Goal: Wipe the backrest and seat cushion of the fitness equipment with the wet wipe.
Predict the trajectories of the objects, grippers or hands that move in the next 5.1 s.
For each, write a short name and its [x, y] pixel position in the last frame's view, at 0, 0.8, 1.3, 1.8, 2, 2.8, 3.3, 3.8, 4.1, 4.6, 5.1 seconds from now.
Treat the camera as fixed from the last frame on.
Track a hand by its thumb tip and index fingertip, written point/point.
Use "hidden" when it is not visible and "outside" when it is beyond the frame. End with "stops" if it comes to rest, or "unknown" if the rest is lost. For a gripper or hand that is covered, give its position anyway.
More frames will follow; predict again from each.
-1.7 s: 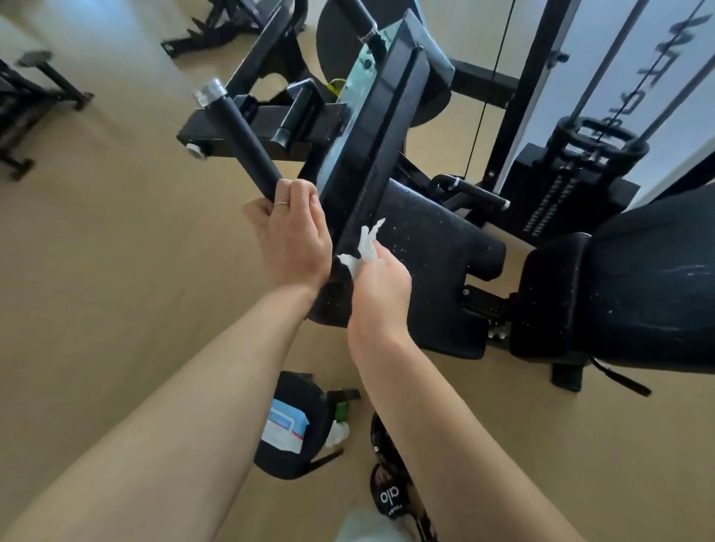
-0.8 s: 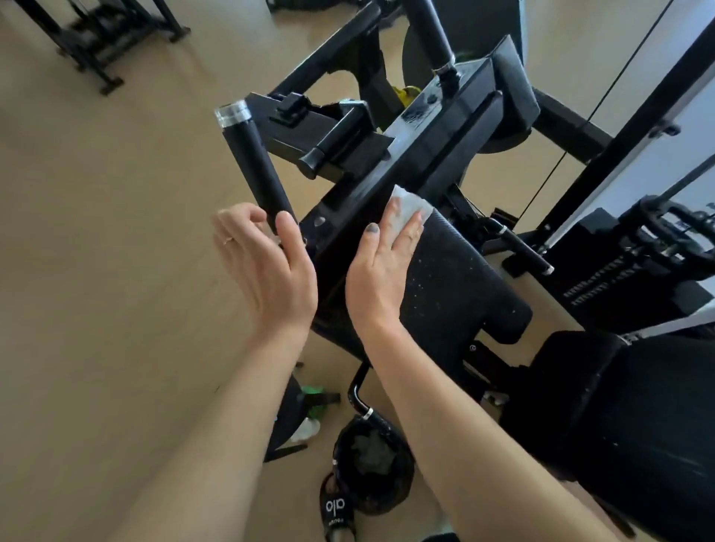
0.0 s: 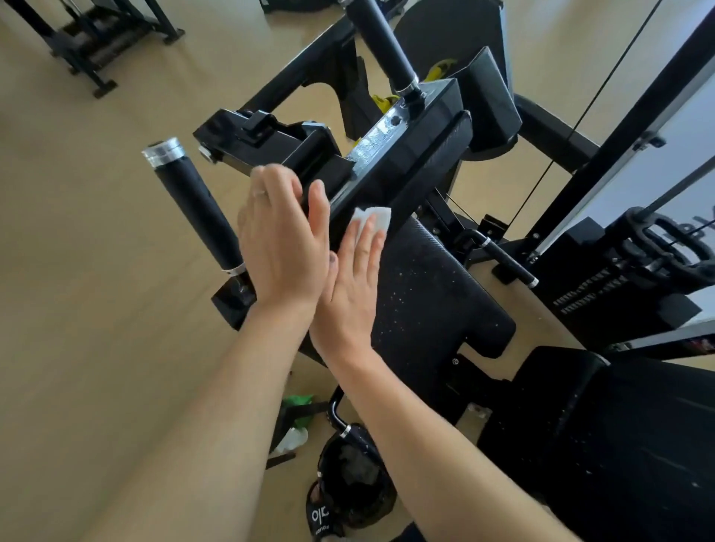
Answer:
white wet wipe: [372, 222] [416, 179] [431, 166] [477, 116] [465, 149] [444, 180] [447, 178] [368, 271] [321, 329] [279, 360] [343, 312]
left hand: [308, 177]/[294, 195] [344, 167]/[328, 195] [341, 167]/[327, 196] [339, 168]/[329, 196] [339, 167]/[329, 196] [337, 168]/[328, 198] [337, 167]/[328, 196] [337, 163]/[329, 192] [338, 162]/[328, 193] [342, 161]/[327, 182] [345, 161]/[329, 176]
right hand: [338, 253]/[361, 217] [385, 198]/[408, 171] [404, 171]/[426, 149] [469, 125]/[486, 111] [462, 143]/[446, 149] [440, 164]/[399, 166] [445, 171]/[413, 161] [344, 252]/[337, 258] [311, 300]/[285, 297] [284, 322]/[254, 315] [356, 304]/[332, 292]

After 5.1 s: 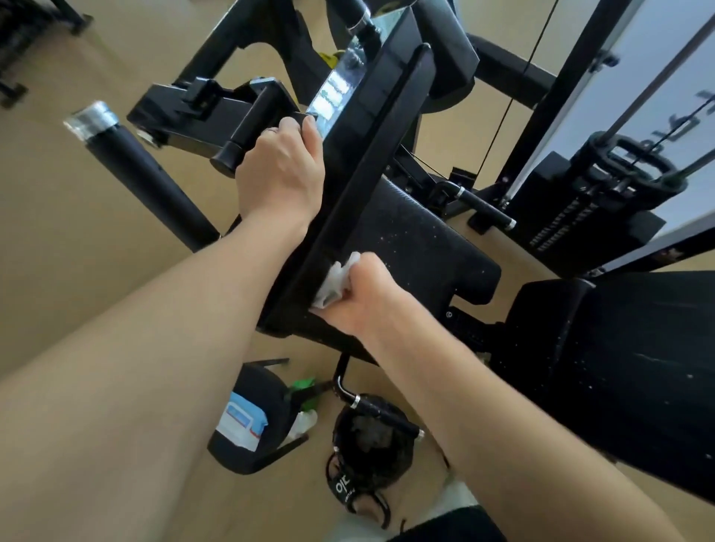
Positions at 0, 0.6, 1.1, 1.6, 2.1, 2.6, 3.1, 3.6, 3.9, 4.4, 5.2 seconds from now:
white wet wipe: [335, 282] [550, 259] [686, 368] outside outside outside outside outside outside outside outside
left hand: [308, 114]/[293, 136] [547, 223]/[520, 240] [662, 331]/[648, 323] outside outside outside outside outside outside outside outside
right hand: [347, 271]/[319, 264] [579, 212]/[519, 227] outside/[691, 367] outside outside outside outside outside outside outside outside

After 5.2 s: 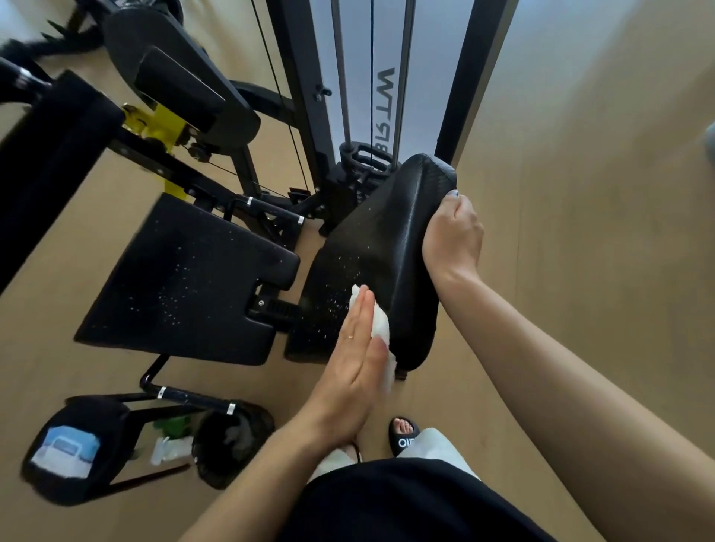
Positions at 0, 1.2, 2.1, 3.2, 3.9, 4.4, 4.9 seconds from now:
white wet wipe: [377, 325] [343, 330] [351, 309] [396, 181] [375, 256] [407, 205] [369, 254]
left hand: [380, 333]/[368, 289] [350, 322]/[355, 308] [352, 306]/[361, 294] [409, 175]/[405, 158] [386, 255]/[372, 238] [423, 199]/[393, 188] [377, 251]/[377, 248]
right hand: [460, 195]/[434, 213] [336, 266]/[358, 277] [361, 189]/[374, 208] [401, 119]/[385, 146] [394, 127]/[391, 159] [388, 131]/[389, 161] [380, 139]/[384, 170]

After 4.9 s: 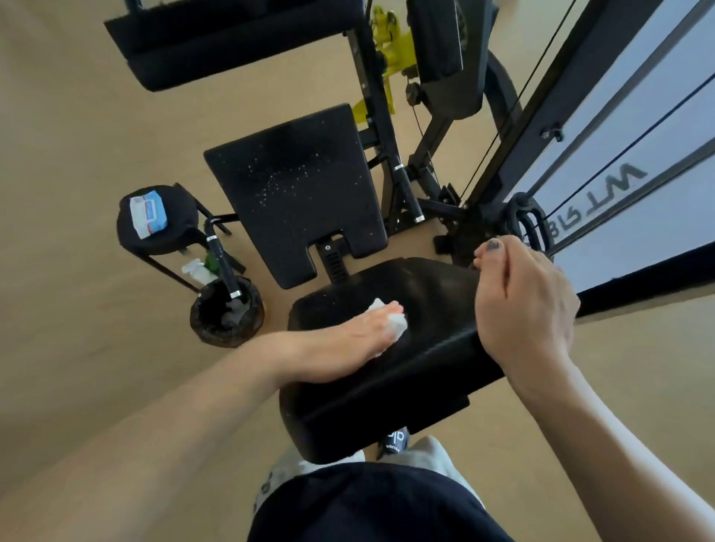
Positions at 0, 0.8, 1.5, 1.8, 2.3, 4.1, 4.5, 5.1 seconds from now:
white wet wipe: [390, 321] [297, 315] [348, 312] [380, 302] [336, 299] [337, 306] [309, 324] [354, 273]
left hand: [393, 328]/[406, 322] [300, 311]/[295, 301] [340, 322]/[361, 305] [365, 309]/[383, 289] [352, 311]/[370, 301] [338, 321]/[343, 296] [301, 338]/[313, 319] [363, 269]/[369, 271]
right hand: [504, 242]/[482, 270] [427, 266]/[437, 264] [430, 268]/[441, 280] stops

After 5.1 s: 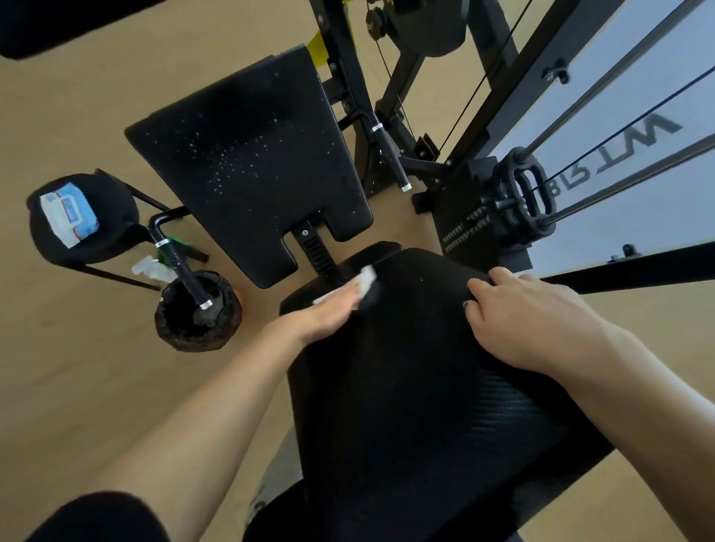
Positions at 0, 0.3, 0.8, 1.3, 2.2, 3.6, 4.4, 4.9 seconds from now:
white wet wipe: [356, 285] [401, 268] [532, 294] [520, 313] [407, 258] [317, 305] [389, 256] [372, 323]
left hand: [368, 282]/[372, 277] [405, 275]/[405, 260] [523, 292]/[532, 304] [500, 308]/[539, 283] [309, 325]/[287, 325] [281, 330]/[296, 336] [284, 329]/[294, 331] [278, 328]/[300, 329]
right hand: [465, 292]/[477, 297] [468, 290]/[478, 291] [563, 251]/[555, 272] [505, 276]/[468, 263] [415, 259]/[414, 277] [304, 330]/[295, 336] [388, 268]/[396, 266] [381, 343]/[346, 326]

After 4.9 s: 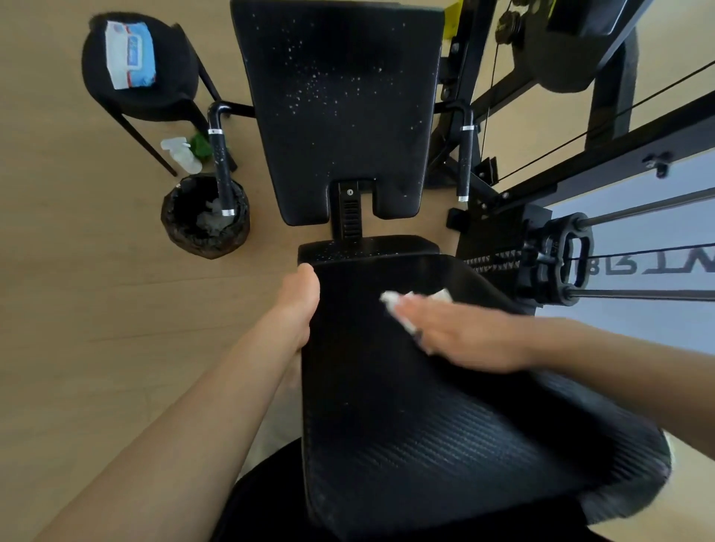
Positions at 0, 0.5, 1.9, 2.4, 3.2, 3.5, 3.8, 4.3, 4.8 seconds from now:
white wet wipe: [409, 308] [299, 455] [239, 458] [300, 284] [421, 252] [428, 251] [337, 251] [327, 247] [328, 248]
left hand: [305, 269]/[318, 280] [310, 279]/[334, 287] [308, 256]/[308, 260] [285, 281]/[292, 291] [310, 255]/[314, 285] [308, 256]/[316, 284] [308, 264]/[318, 276] [302, 262]/[310, 270] [304, 263]/[315, 265]
right hand: [411, 331]/[380, 300] [311, 517]/[261, 445] [256, 442]/[259, 455] [298, 298]/[300, 302] [419, 250]/[431, 262] [395, 255]/[406, 256] [319, 260]/[320, 266] [315, 258]/[317, 266] [318, 250]/[320, 253]

